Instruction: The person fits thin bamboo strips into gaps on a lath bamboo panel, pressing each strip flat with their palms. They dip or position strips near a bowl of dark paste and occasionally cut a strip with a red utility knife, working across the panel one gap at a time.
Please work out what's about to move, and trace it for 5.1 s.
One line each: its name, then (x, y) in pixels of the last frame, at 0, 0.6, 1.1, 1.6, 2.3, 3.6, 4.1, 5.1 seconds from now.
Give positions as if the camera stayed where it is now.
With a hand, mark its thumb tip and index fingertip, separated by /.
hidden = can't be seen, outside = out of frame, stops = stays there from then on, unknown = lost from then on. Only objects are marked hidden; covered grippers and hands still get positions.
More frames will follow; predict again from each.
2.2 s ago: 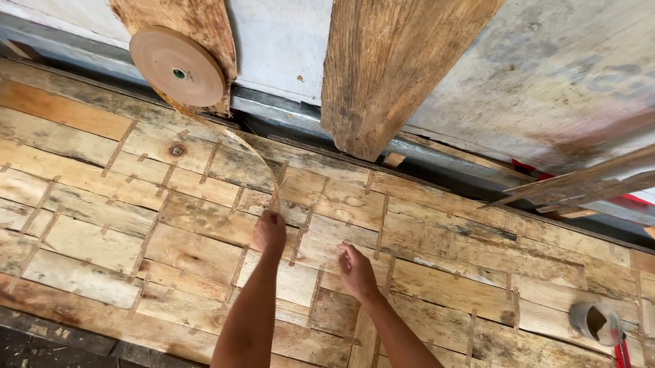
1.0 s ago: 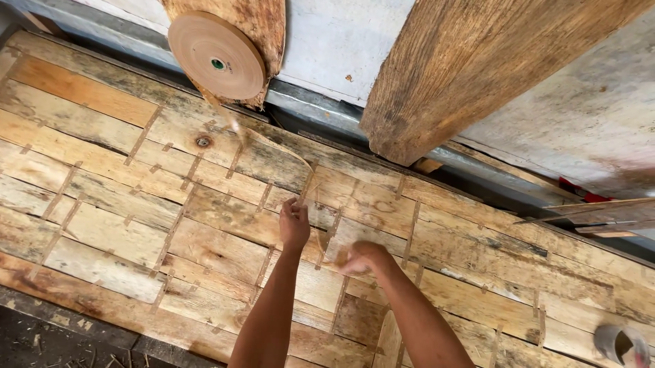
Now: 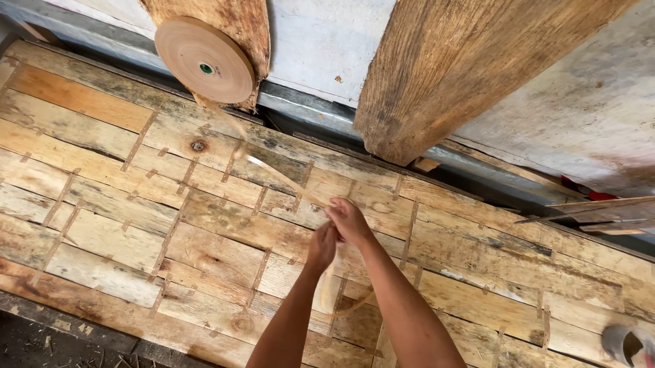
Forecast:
brown paper tape strip: (327, 281) (328, 268) (328, 274) (337, 274) (461, 362) outside outside outside
left hand: (333, 225)/(345, 229) (323, 205)/(336, 201) (308, 209)/(321, 215) (396, 264)/(394, 262) outside outside outside/(654, 354) outside/(648, 355)
right hand: (328, 208)/(329, 202) (330, 222)/(329, 223) (334, 228)/(335, 225) (402, 251)/(391, 245) outside/(558, 356) outside outside (647, 321)/(653, 321)

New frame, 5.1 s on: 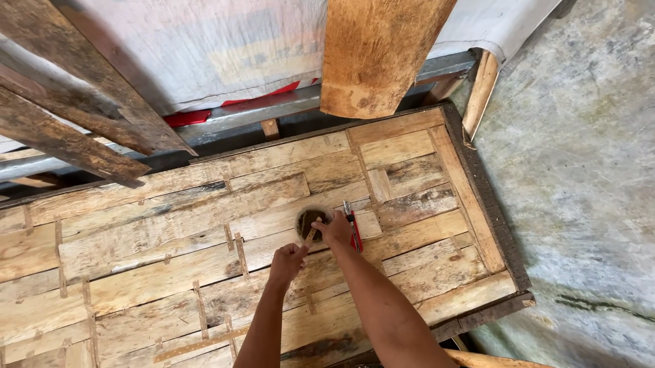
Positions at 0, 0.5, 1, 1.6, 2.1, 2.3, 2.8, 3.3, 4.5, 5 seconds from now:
brown paper tape strip: (233, 333) (321, 242) (391, 218) (411, 189) (403, 159) (399, 154) (398, 153) (397, 154) (404, 171) (404, 177)
left hand: (308, 243)/(301, 259) (319, 248)/(320, 251) (384, 228)/(382, 235) (406, 198)/(405, 205) (404, 166)/(405, 176) (400, 163)/(402, 174) (399, 161)/(402, 172) (398, 162)/(401, 171) (407, 181)/(409, 188) (406, 182)/(409, 190)
right hand: (313, 222)/(332, 214) (330, 209)/(334, 215) (403, 192)/(397, 194) (419, 171)/(417, 172) (404, 136)/(405, 139) (397, 132)/(399, 134) (394, 133)/(400, 130) (393, 138)/(399, 132) (403, 144)/(408, 146) (402, 159)/(412, 158)

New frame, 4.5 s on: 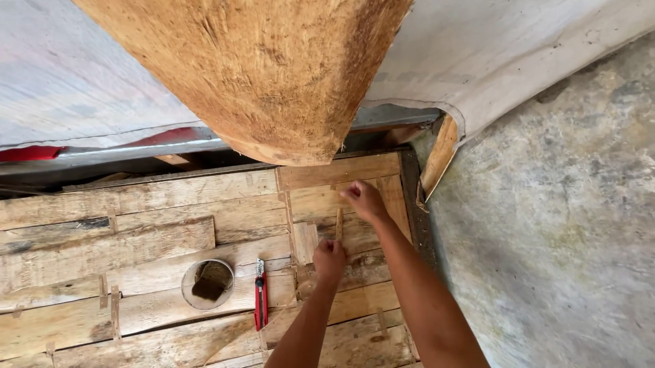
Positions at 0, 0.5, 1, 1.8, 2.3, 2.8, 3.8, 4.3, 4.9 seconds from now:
brown paper tape strip: (339, 225) (336, 232) (341, 239) (253, 355) (234, 363) (213, 283) (268, 343) stops
red utility knife: (261, 295) (261, 295) (261, 295) (261, 295) (261, 295) (265, 275) (256, 291) stops
left hand: (338, 239)/(340, 248) (337, 240)/(339, 249) (347, 254)/(344, 251) (233, 289)/(238, 286) (210, 291)/(199, 286) (209, 290)/(205, 287) (346, 274)/(350, 281) (342, 275)/(346, 283) (346, 275)/(345, 278)
right hand: (342, 194)/(349, 195) (339, 209)/(352, 211) (335, 218)/(350, 211) (259, 259)/(260, 251) (211, 280)/(230, 267) (211, 268)/(240, 252) (357, 246)/(362, 249) (345, 249)/(361, 255) (341, 256)/(360, 253)

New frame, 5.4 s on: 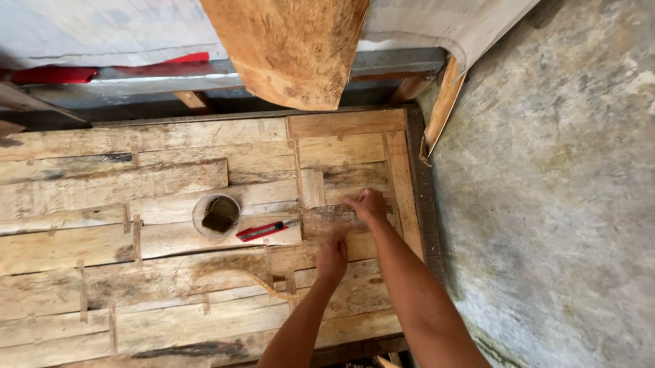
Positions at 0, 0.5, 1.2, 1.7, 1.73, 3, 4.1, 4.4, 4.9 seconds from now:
brown paper tape strip: (256, 280) (257, 286) (260, 288) (252, 294) (250, 297) (252, 295) (247, 291) (258, 296) (247, 284)
left hand: (343, 240)/(342, 239) (335, 244)/(337, 249) (341, 241)/(338, 250) (339, 243)/(334, 244) (339, 243)/(334, 244) (344, 241)/(340, 247) (360, 258)/(356, 252) (334, 255)/(336, 252) (283, 256)/(273, 242)
right hand: (343, 200)/(361, 204) (359, 216)/(366, 221) (348, 231)/(359, 236) (352, 241)/(354, 236) (352, 242)/(354, 236) (350, 230)/(358, 229) (342, 235)/(356, 228) (342, 232)/(357, 229) (328, 233)/(343, 228)

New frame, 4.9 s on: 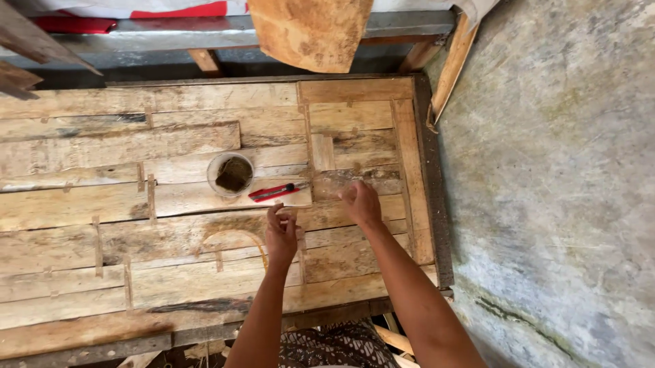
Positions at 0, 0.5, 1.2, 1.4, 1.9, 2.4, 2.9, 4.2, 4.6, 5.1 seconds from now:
brown paper tape strip: (258, 243) (248, 254) (233, 236) (237, 228) (242, 227) (239, 227) (258, 239) (262, 232) (262, 234) (258, 235)
left hand: (293, 217)/(283, 204) (243, 216)/(233, 201) (231, 194)/(233, 205) (225, 185)/(224, 190) (227, 186)/(224, 193) (223, 202)/(222, 209) (301, 199)/(297, 205) (320, 189)/(317, 196) stops
right hand: (336, 197)/(350, 193) (248, 210)/(250, 207) (234, 168)/(240, 164) (228, 166)/(251, 151) (227, 174)/(253, 162) (229, 168)/(254, 162) (323, 179)/(321, 182) (335, 168)/(342, 169) stops

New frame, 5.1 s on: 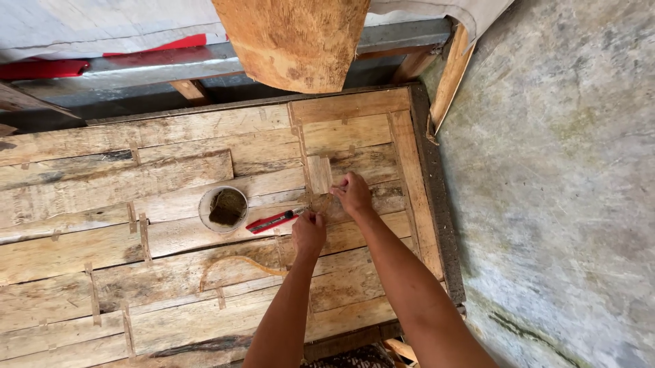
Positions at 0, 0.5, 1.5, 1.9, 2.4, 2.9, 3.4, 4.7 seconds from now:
brown paper tape strip: (259, 266) (253, 271) (250, 272) (250, 271) (250, 272) (249, 270) (259, 246) (246, 264)
left hand: (319, 213)/(317, 219) (320, 213)/(317, 219) (320, 211)/(318, 217) (321, 211)/(317, 217) (320, 209)/(317, 215) (323, 211)/(319, 213) (344, 229)/(339, 230) (282, 229)/(279, 224)
right hand: (330, 189)/(344, 186) (326, 194)/(343, 183) (332, 181)/(346, 185) (328, 189)/(345, 185) (326, 194)/(344, 184) (323, 197)/(344, 181) (324, 199)/(348, 166) (327, 179)/(338, 180)

